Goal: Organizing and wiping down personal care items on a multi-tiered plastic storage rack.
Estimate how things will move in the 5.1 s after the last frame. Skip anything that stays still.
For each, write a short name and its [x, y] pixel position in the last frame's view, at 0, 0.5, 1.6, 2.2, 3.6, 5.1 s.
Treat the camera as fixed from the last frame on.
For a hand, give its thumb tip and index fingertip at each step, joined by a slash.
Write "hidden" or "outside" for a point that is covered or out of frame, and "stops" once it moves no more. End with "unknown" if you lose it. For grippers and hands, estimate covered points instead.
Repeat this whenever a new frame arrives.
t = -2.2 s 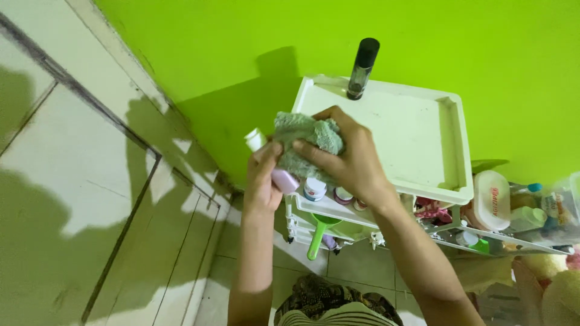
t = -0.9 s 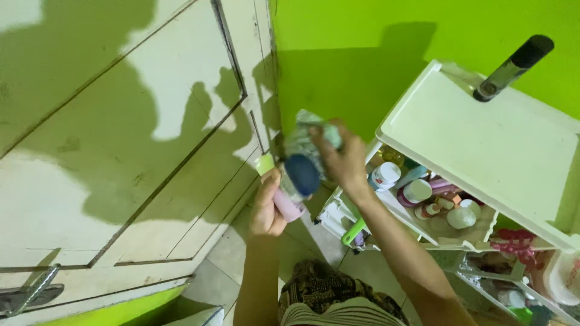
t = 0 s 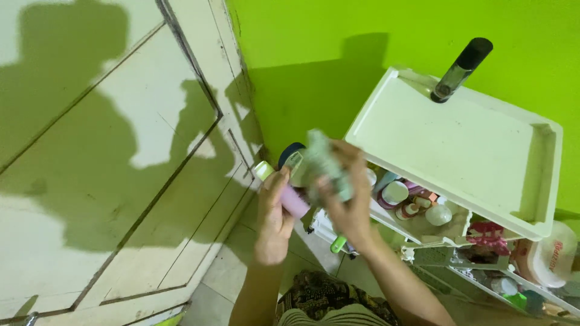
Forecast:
green cleaning cloth: [324, 167] [405, 121] [452, 50] [556, 135] outside outside
pink bottle with white cap: [284, 192] [314, 171] [386, 141] [444, 181] [499, 310] [443, 309]
petroleum jelly jar with blue lid: [295, 163] [335, 143] [418, 128] [487, 190] [531, 325] [466, 322]
clear spray bottle with black cap: [460, 71] [460, 71] [440, 88] [483, 139] [558, 294] [454, 291]
left hand: [281, 175]/[290, 171] [326, 156]/[327, 140] [414, 135]/[407, 114] [466, 207]/[477, 170] [525, 304]/[522, 295] [448, 325]/[446, 312]
right hand: [318, 175]/[330, 151] [396, 116]/[410, 116] [440, 65]/[469, 37] [524, 132]/[567, 111] outside outside/[487, 316]

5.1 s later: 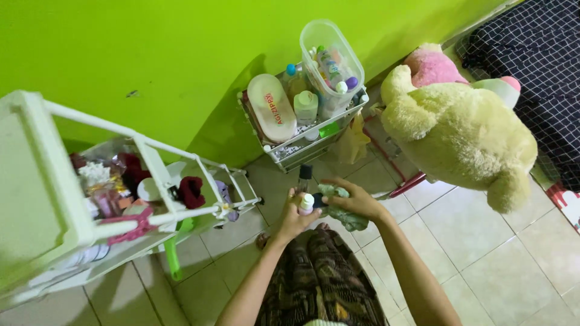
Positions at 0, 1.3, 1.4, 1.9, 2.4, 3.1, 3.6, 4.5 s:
green cleaning cloth: [344, 206] [322, 158] [314, 154] [314, 168] [314, 181] [300, 161] [304, 160] [306, 161]
pink bottle with white cap: [306, 205] [298, 177] [298, 181] [292, 182] [298, 184] [256, 165] hidden hidden
petroleum jelly jar with blue lid: [319, 200] [313, 155] [306, 151] hidden hidden hidden hidden hidden
clear spray bottle with black cap: [304, 179] [291, 163] [292, 165] [290, 166] [298, 165] hidden hidden hidden
left hand: [319, 212]/[311, 203] [307, 177]/[302, 175] [307, 182]/[303, 182] [302, 183]/[300, 183] [305, 189]/[301, 182] [259, 157]/[255, 160] [277, 157]/[276, 157] [278, 161]/[275, 162]
right hand: [326, 198]/[323, 180] [310, 164]/[314, 149] [307, 157]/[309, 144] [302, 155]/[305, 152] [298, 169]/[299, 168] [293, 160]/[296, 152] [297, 162]/[301, 154] [298, 162]/[304, 155]

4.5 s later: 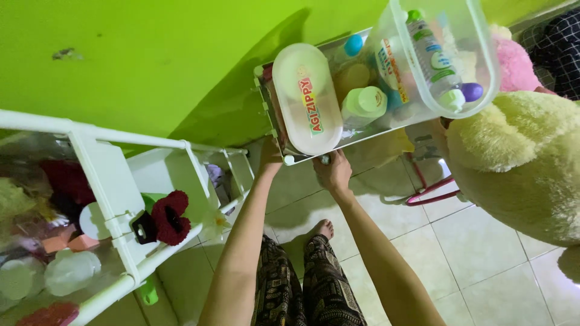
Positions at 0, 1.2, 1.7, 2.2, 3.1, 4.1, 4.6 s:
green cleaning cloth: [324, 160] [502, 209] [397, 216] [355, 97] [364, 84] stops
left hand: [285, 145]/[280, 145] [479, 208]/[480, 202] [383, 199]/[379, 199] [314, 178]/[306, 157] [300, 221]/[314, 207] [230, 248]/[238, 240] [238, 218]/[241, 211]
right hand: [314, 159]/[322, 151] [528, 225]/[531, 203] [421, 236]/[428, 203] [369, 109]/[412, 61] [316, 244]/[311, 227] [256, 201]/[254, 195] [242, 181]/[245, 179]

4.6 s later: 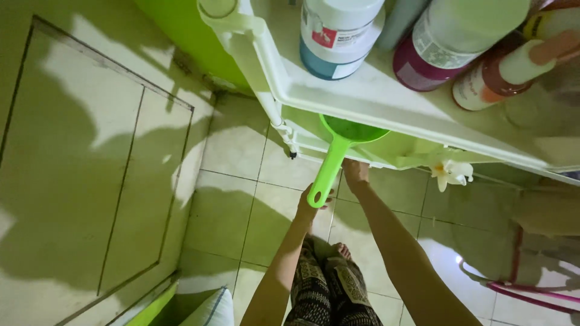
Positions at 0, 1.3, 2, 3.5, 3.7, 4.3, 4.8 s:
green plastic water scoop: [343, 140] [320, 159] [503, 292] [407, 146] [382, 139] [286, 157] [287, 157]
lilac cloth: hidden [394, 189] [395, 226] [357, 157] hidden hidden hidden
left hand: [322, 188]/[326, 184] [330, 149]/[322, 159] outside [367, 186]/[338, 201] [364, 153]/[343, 188] [351, 129]/[348, 122] [363, 104]/[356, 93]
right hand: [345, 156]/[345, 157] [443, 179]/[427, 163] [376, 204]/[377, 176] [348, 138]/[355, 124] [351, 135]/[358, 120] [352, 129]/[357, 113] [347, 143]/[351, 133]

